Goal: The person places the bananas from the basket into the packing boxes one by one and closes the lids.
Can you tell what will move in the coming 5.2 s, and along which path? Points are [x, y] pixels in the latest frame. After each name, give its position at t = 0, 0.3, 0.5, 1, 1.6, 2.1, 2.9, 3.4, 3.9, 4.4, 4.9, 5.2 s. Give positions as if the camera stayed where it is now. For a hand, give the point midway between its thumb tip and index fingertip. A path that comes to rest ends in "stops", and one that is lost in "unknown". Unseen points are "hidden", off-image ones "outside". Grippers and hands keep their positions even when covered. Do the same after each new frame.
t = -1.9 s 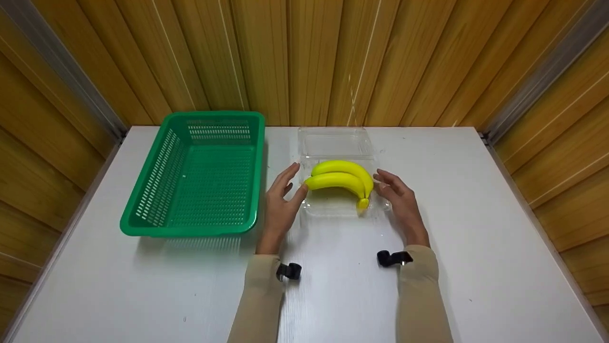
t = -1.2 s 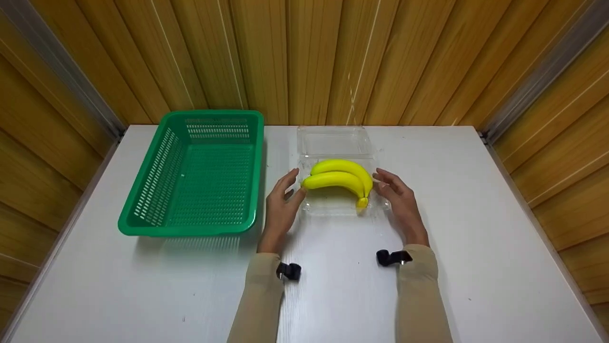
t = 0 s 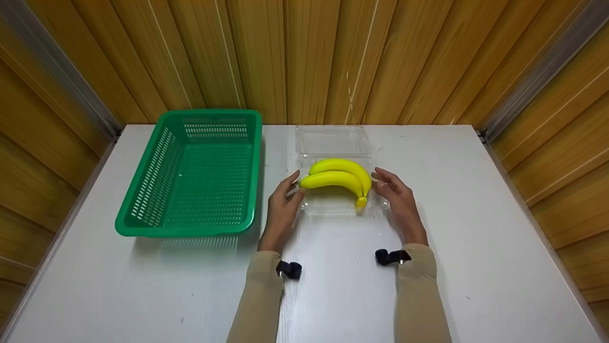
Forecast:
right hand: [382, 179] [382, 179] [382, 178] [381, 174] [378, 166] stops

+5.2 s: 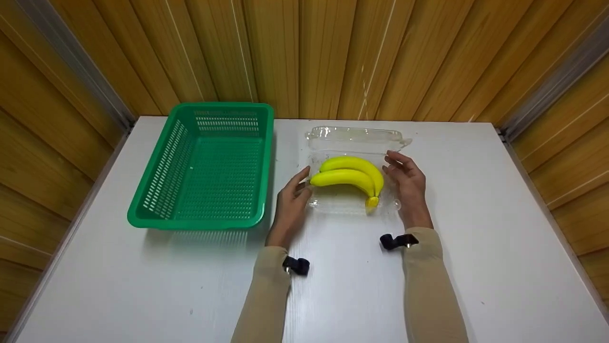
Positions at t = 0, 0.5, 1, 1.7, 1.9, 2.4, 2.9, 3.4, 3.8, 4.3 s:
clear plastic clamshell box: [352, 171] [352, 168] [353, 171] [351, 175] [352, 178] [352, 179] stops
right hand: [394, 162] [395, 164] [394, 164] [396, 167] [396, 165] [399, 167] [402, 163] [400, 173] [404, 179] [403, 189]

